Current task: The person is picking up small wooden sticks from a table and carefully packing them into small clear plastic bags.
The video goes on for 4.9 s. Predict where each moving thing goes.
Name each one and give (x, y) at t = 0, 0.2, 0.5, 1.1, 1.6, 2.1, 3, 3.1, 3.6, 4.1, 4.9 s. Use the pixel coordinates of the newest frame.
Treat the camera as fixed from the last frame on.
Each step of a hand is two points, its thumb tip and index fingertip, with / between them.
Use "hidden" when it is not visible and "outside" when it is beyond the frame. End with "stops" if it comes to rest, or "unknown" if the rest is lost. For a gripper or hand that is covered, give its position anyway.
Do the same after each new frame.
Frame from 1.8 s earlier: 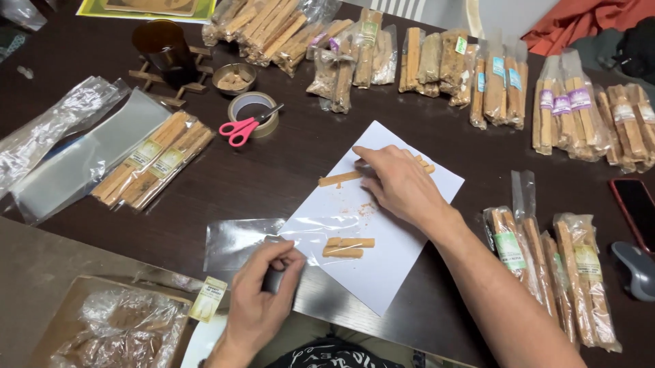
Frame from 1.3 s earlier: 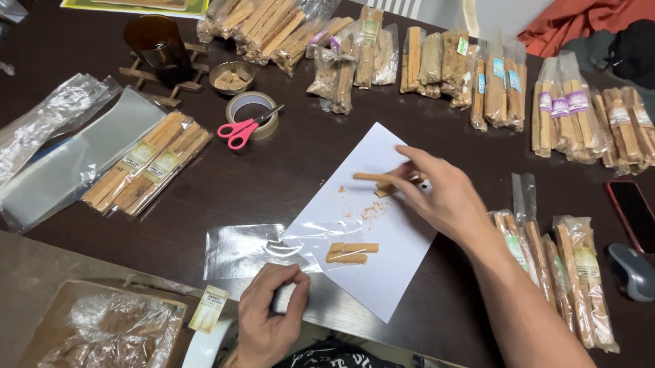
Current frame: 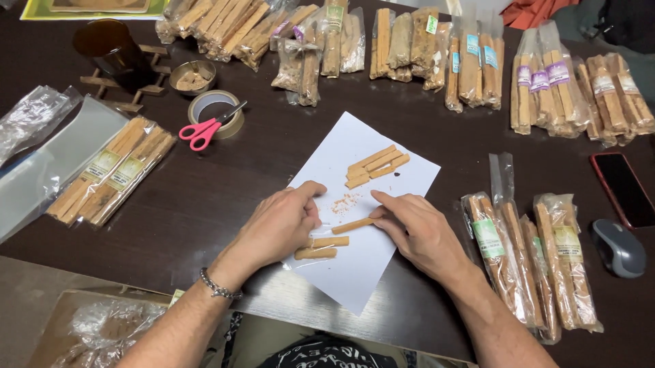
clear plastic bag: (302, 248) (301, 248) (298, 248) (298, 248) (298, 249) (297, 248) (297, 249) (297, 249) (306, 241) (303, 228) (310, 244)
wooden stick: (353, 225) (356, 221) (359, 223) (358, 225) (357, 226) (356, 229) (358, 226) (357, 227) (358, 232) stops
left hand: (309, 222)/(320, 197) (309, 223)/(320, 195) (313, 225)/(329, 206) (320, 228)/(331, 205) (320, 228)/(330, 203) (324, 227)/(332, 200) (324, 222)/(333, 199) (324, 222)/(333, 198) (334, 261)/(322, 231) (324, 263)/(329, 243) (325, 263)/(326, 241)
right hand: (376, 222)/(372, 194) (381, 220)/(379, 187) (387, 222)/(386, 186) (385, 223)/(381, 193) (384, 223)/(380, 194) (382, 224)/(377, 193) (386, 226)/(379, 193) (385, 228)/(378, 195) (383, 226)/(378, 198) (385, 228)/(383, 196) (382, 227)/(377, 198)

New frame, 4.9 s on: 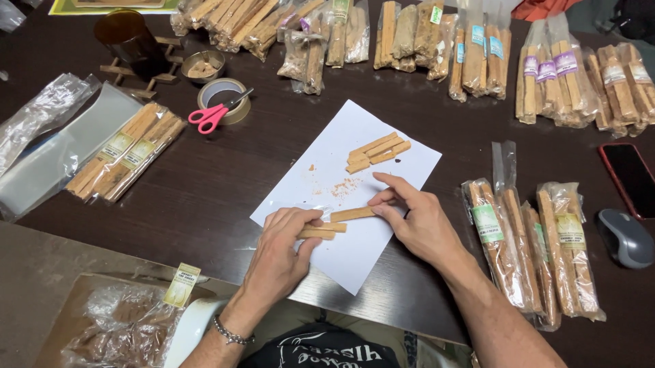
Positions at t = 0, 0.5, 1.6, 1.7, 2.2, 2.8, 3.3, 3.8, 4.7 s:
clear plastic bag: (307, 223) (322, 217) (316, 224) (316, 224) (311, 222) (255, 227) stops
short wooden stick: (316, 234) (316, 234) (316, 234) (316, 234) (316, 234) (316, 234) (316, 234) (316, 234) (302, 237)
wooden stick: (324, 227) (324, 227) (324, 227) (324, 227) (324, 227) (324, 227) (324, 227) (324, 227) (302, 228)
wooden stick: (353, 214) (362, 210) (352, 213) (349, 212) (329, 212) (326, 213) (320, 215) (312, 217) (287, 216)
left hand: (319, 239)/(321, 217) (322, 226)/(324, 208) (324, 226)/(328, 209) (325, 226)/(328, 209) (321, 227)/(324, 208) (280, 276)/(276, 265) (334, 288)/(329, 273) (333, 286)/(327, 278) (323, 282)/(321, 278)
right hand: (377, 206)/(373, 178) (388, 207)/(383, 174) (378, 209)/(375, 175) (374, 209)/(371, 177) (365, 219)/(356, 189) (352, 231)/(358, 188) (349, 231)/(353, 192) (349, 234)/(347, 217) (346, 243)/(329, 234)

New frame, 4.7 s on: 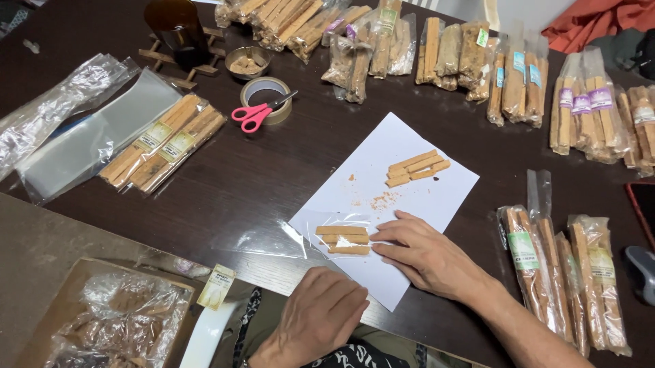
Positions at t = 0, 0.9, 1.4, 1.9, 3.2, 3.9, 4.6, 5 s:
short wooden stick: (349, 250) (347, 242) (329, 233) stops
wooden stick: (346, 240) (344, 232) (325, 223) stops
wooden stick: (341, 230) (337, 228) (320, 224) stops
bunch of short wooden sticks: (397, 178) (397, 178) (397, 178) (397, 178) (397, 178) (398, 178) (386, 176) (394, 228)
long wooden stick: (412, 160) (412, 160) (412, 160) (412, 160) (412, 160) (405, 166) (394, 165) (400, 215)
left hand: (366, 297)/(365, 294) (365, 293)/(364, 296) (360, 298)/(357, 298) (385, 309)/(369, 275) (387, 308)/(365, 270) (384, 304)/(365, 271) stops
right hand: (386, 259)/(370, 249) (388, 255)/(365, 252) (388, 242)/(383, 236) (388, 293)/(367, 251) (382, 281)/(364, 249) (405, 186)/(399, 141) (392, 189)/(387, 143) (400, 244)/(394, 186)

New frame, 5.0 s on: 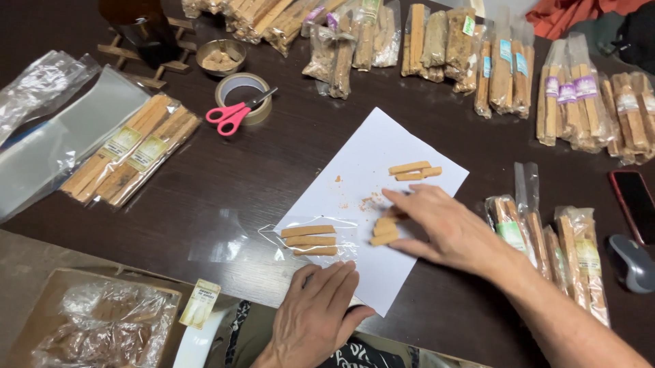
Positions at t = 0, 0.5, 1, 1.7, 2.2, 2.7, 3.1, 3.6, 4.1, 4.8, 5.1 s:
clear plastic bag: (274, 237) (274, 237) (274, 237) (274, 237) (274, 237) (315, 243) (318, 241) (315, 240) (322, 250) (318, 248) (335, 243)
short wooden stick: (315, 250) (315, 250) (315, 250) (315, 250) (315, 250) (334, 265) (331, 258) (325, 257) (326, 259) (320, 253) (320, 253)
wooden stick: (310, 241) (310, 241) (310, 241) (310, 241) (310, 241) (338, 256) (333, 248) (328, 249) hidden hidden hidden
wooden stick: (308, 231) (308, 231) (308, 231) (308, 231) (308, 231) (321, 234) (314, 232) (314, 232) hidden hidden hidden
bunch of short wooden sticks: (385, 234) (370, 243) (359, 246) (365, 250) (361, 247) (364, 259) (363, 260) (359, 252) (359, 260) (358, 252) (360, 250)
long wooden stick: (391, 220) (381, 229) (372, 234) (378, 239) (375, 235) (378, 247) (377, 246) (374, 241) (371, 248) (373, 241) (378, 240)
left hand: (378, 311)/(356, 278) (375, 309)/(356, 279) (375, 310)/(355, 280) (375, 309)/(356, 281) (373, 310)/(357, 284) (322, 263)/(322, 237) (333, 267)/(324, 218) (331, 257)/(326, 216) (344, 230)/(359, 209) (343, 221)/(361, 204) (349, 250)/(341, 239)
right hand: (392, 250)/(383, 192) (378, 255)/(373, 199) (367, 260)/(365, 204) (372, 263)/(371, 205) (368, 258)/(369, 203) (369, 272)/(372, 214) (367, 271)/(370, 215) (363, 266)/(369, 209) (367, 272)/(364, 212) (366, 265)/(368, 206) (364, 263)/(374, 205)

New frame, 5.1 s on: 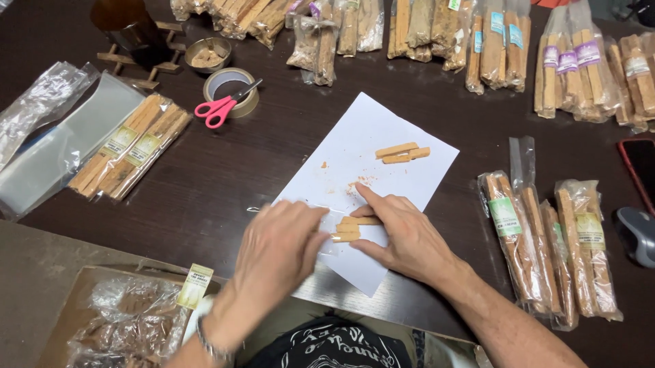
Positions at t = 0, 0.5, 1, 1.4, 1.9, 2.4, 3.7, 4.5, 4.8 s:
clear plastic bag: (322, 227) (270, 219) (269, 219) (269, 218) (269, 216) (271, 218) (270, 224) (257, 230) (231, 235)
wooden stick: hidden (296, 217) (296, 217) (296, 217) (306, 213) (315, 214) (288, 214) (288, 214) hidden
bunch of short wooden sticks: (347, 232) (342, 240) (342, 246) (340, 235) (339, 232) (340, 230) (336, 225) (321, 229) (321, 229)
long wooden stick: (362, 221) (359, 229) (358, 232) (358, 225) (355, 220) (358, 219) (356, 214) (344, 211) (344, 212)
left hand: (331, 231)/(324, 221) (328, 257)/(322, 257) (326, 253)/(321, 247) (332, 259)/(326, 255) (313, 244)/(300, 206) (320, 249)/(313, 209) (362, 272)/(345, 258) (356, 275)/(341, 265) (308, 229)/(311, 222)
right hand: (352, 245)/(357, 186) (347, 254)/(352, 195) (348, 257)/(349, 196) (347, 249)/(353, 190) (351, 244)/(351, 190) (351, 242)/(354, 188) (350, 237)/(356, 182) (339, 236)/(344, 180) (343, 234)/(344, 180)

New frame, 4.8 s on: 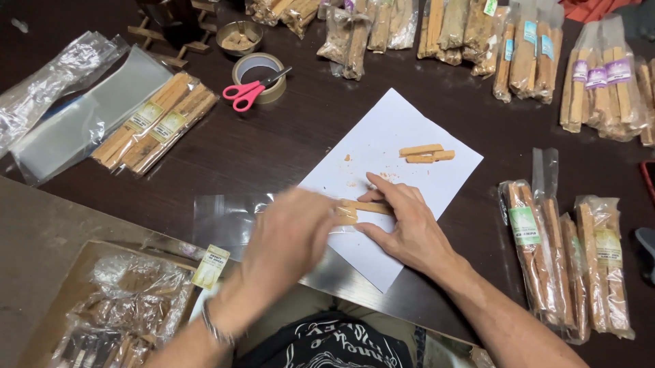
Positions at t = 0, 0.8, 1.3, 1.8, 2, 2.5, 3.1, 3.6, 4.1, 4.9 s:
clear plastic bag: (251, 219) (277, 215) (276, 214) (276, 215) (275, 215) (276, 215) (279, 215) (281, 214) (285, 211) (281, 207)
bunch of short wooden sticks: (346, 216) (346, 216) (346, 216) (346, 216) (346, 216) (346, 216) (346, 216) (346, 216) (346, 216) (326, 220)
long wooden stick: (364, 206) (362, 208) (370, 206) (372, 204) (376, 201) (371, 207) (373, 206) (376, 207) (359, 208) (320, 205)
left hand: (332, 219)/(334, 213) (327, 189)/(339, 169) (327, 188)/(338, 166) (327, 188)/(339, 166) (327, 188)/(340, 166) (328, 187)/(340, 165) (338, 191)/(351, 169) (343, 187)/(354, 166) (347, 189)/(359, 171) (303, 224)/(319, 197)
right hand: (362, 229)/(367, 174) (367, 214)/(363, 176) (376, 211)/(373, 171) (378, 210)/(374, 169) (382, 208)/(380, 164) (377, 214)/(372, 171) (380, 211)/(375, 171) (382, 212)/(374, 171) (367, 213)/(363, 177) (339, 230)/(336, 220)

